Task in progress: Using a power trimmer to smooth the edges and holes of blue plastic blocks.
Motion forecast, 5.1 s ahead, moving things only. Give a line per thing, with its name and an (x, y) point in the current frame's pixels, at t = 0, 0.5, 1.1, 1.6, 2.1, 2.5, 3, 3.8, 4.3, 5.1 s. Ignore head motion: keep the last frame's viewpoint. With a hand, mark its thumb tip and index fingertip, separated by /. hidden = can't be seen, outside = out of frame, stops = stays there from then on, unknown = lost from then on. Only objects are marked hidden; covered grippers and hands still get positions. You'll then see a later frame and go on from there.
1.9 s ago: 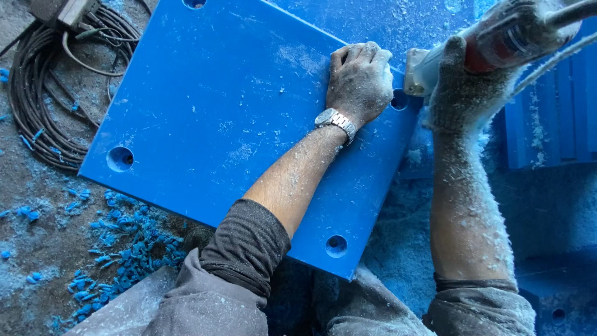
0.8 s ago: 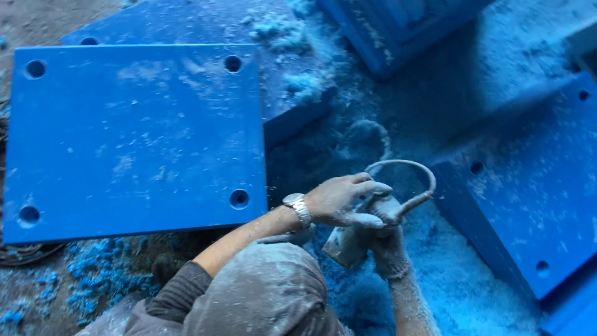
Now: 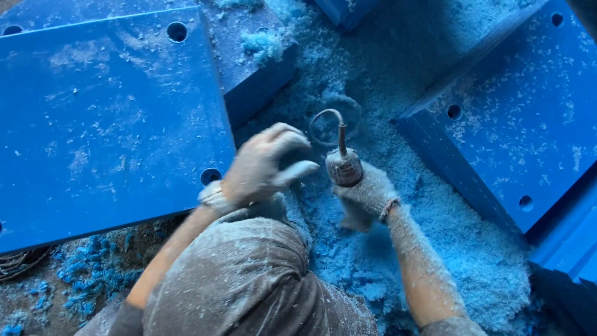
corded power trimmer: (348, 182) (343, 176) hidden hidden (311, 241) stops
blue plastic block with four holes: (98, 131) (90, 131) (158, 121) (181, 127) (232, 66) outside outside outside hidden hidden
left hand: (312, 170)/(306, 150) (7, 196)/outside (36, 195)/(42, 209) (99, 217)/(111, 214) (108, 197)/(127, 178) (174, 16)/(176, 21) outside (263, 152)/(282, 164) (252, 151)/(264, 159) (289, 186)/(299, 171)
right hand: (334, 193)/(343, 170) (345, 178)/(348, 169) (294, 138)/(284, 146) (295, 113)/(293, 115) (425, 65)/(409, 52) outside outside outside (361, 107)/(370, 84) (408, 130)/(439, 113)

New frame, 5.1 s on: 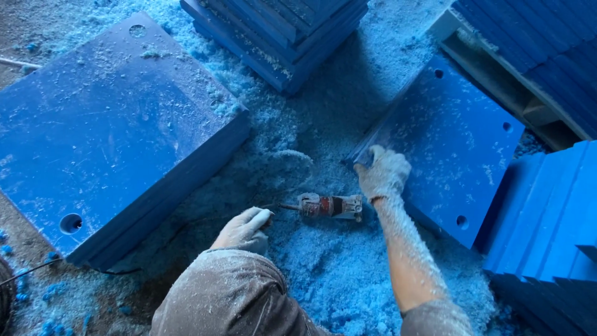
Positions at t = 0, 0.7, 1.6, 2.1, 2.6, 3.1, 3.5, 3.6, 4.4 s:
corded power trimmer: (329, 206) hidden hidden hidden hidden hidden hidden hidden (332, 190)
blue plastic block with four holes: (450, 149) (390, 181) (340, 197) (282, 180) (184, 181) (151, 170) (144, 163) (148, 162) (110, 130)
left hand: (263, 229)/(270, 214) (314, 209)/(309, 208) (266, 189)/(266, 197) (181, 211)/(203, 217) (112, 269)/(143, 268) (75, 244)/(109, 248) (235, 219)/(217, 187) (231, 216)/(215, 185) (235, 196)/(216, 162)
right hand: (356, 167)/(376, 151) (415, 229)/(436, 227) unknown

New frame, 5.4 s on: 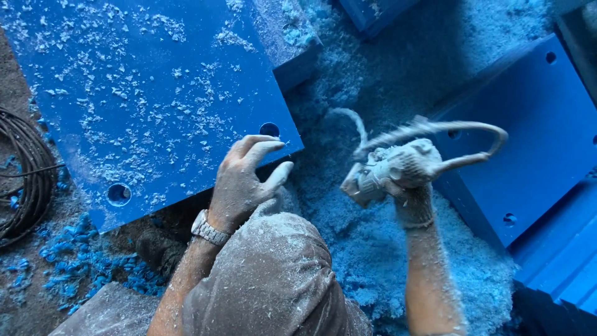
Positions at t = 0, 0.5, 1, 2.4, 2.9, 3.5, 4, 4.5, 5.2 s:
corded power trimmer: (392, 172) (382, 177) (408, 167) (424, 167) (443, 181) (438, 174) (440, 174) (437, 166) (449, 186)
left hand: (289, 169)/(278, 145) (335, 183)/(336, 161) (407, 210)/(432, 146) (351, 178)/(341, 158) (370, 189)/(367, 182) (377, 184)/(377, 174) (366, 220)/(375, 198) (330, 163)/(320, 145) (452, 227)/(486, 159)
right hand: (372, 189)/(389, 160) (358, 191)/(372, 164) (377, 174)/(387, 146) (443, 191)/(424, 151) (475, 211)/(448, 168) (474, 206)/(437, 162) (475, 203)/(436, 160) (474, 191)/(429, 155) (429, 184)/(452, 137)

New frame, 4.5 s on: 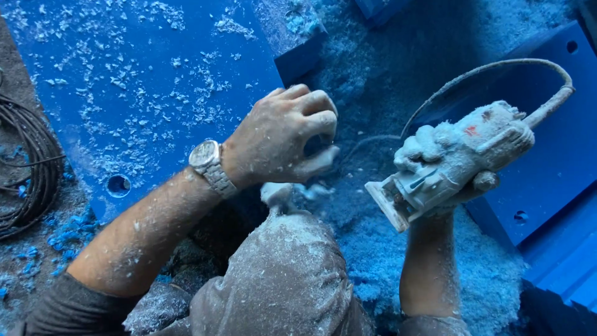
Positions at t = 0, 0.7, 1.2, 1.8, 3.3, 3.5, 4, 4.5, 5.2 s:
corded power trimmer: (452, 161) (467, 183) (495, 160) (460, 161) (420, 178) (427, 185) (409, 185) (428, 181) (439, 189)
left hand: (340, 158)/(329, 139) (471, 227)/(512, 157) (509, 192)/(572, 126) (395, 137)/(374, 120) (450, 218)/(457, 156) (449, 233)/(458, 168) (425, 227)/(442, 171) (429, 221)/(443, 168) (463, 228)/(472, 169)
right hand: (491, 187)/(444, 150) (444, 181)/(469, 130) (473, 169)/(457, 130) (496, 185)/(482, 115) (455, 268)/(478, 218) (466, 259)/(491, 211) (497, 241)/(531, 200) (493, 203)/(526, 161) (464, 179)/(499, 134)

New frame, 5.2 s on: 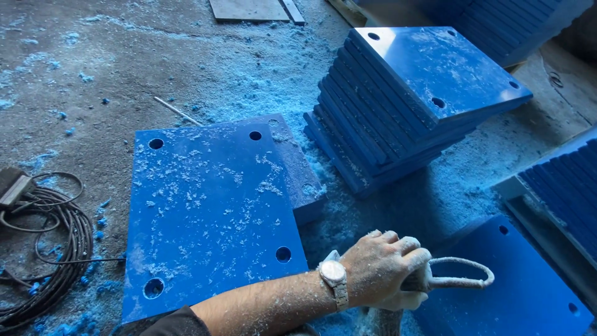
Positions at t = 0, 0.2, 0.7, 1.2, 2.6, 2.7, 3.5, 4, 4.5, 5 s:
corded power trimmer: (406, 277) (393, 274) (388, 261) (362, 240) (353, 250) (354, 250) (353, 249) (362, 250) (368, 254) (351, 248)
blue plastic block with four holes: (213, 213) (213, 213) (213, 213) (213, 213) (204, 189) stops
left hand: (421, 303)/(422, 259) (421, 306)/(432, 263) (433, 332)/(468, 317) (283, 248)/(273, 233) (314, 283)/(298, 238) (314, 282)/(298, 239) (316, 280)/(299, 239) stops
right hand: (424, 273)/(443, 244) (417, 273)/(438, 243) (409, 201)/(437, 169) (341, 244)/(366, 216) (335, 261)/(352, 244) (336, 260)/(355, 244) (331, 259)/(353, 236) (362, 281)/(381, 259) (395, 290)/(417, 266) (331, 256)/(354, 230)

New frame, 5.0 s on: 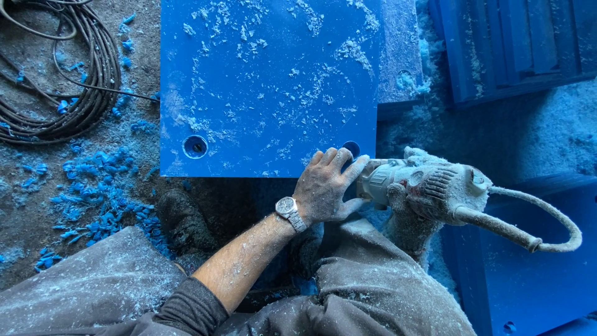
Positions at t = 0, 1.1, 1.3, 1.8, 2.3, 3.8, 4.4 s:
corded power trimmer: (422, 189) (425, 182) (425, 182) (424, 181) (424, 176) (426, 162) (424, 155)
left hand: (367, 205)/(361, 157) (360, 201)/(358, 153) (347, 188)/(350, 158) (347, 190)/(348, 158) (350, 192)/(350, 159) (361, 192)/(351, 161) (363, 191)/(349, 163)
right hand: (392, 189)/(435, 169) (390, 184)/(441, 168) (390, 185)/(439, 173) (391, 186)/(435, 178) (392, 179)/(435, 169) (393, 166)/(434, 156) (392, 158)/(430, 143)

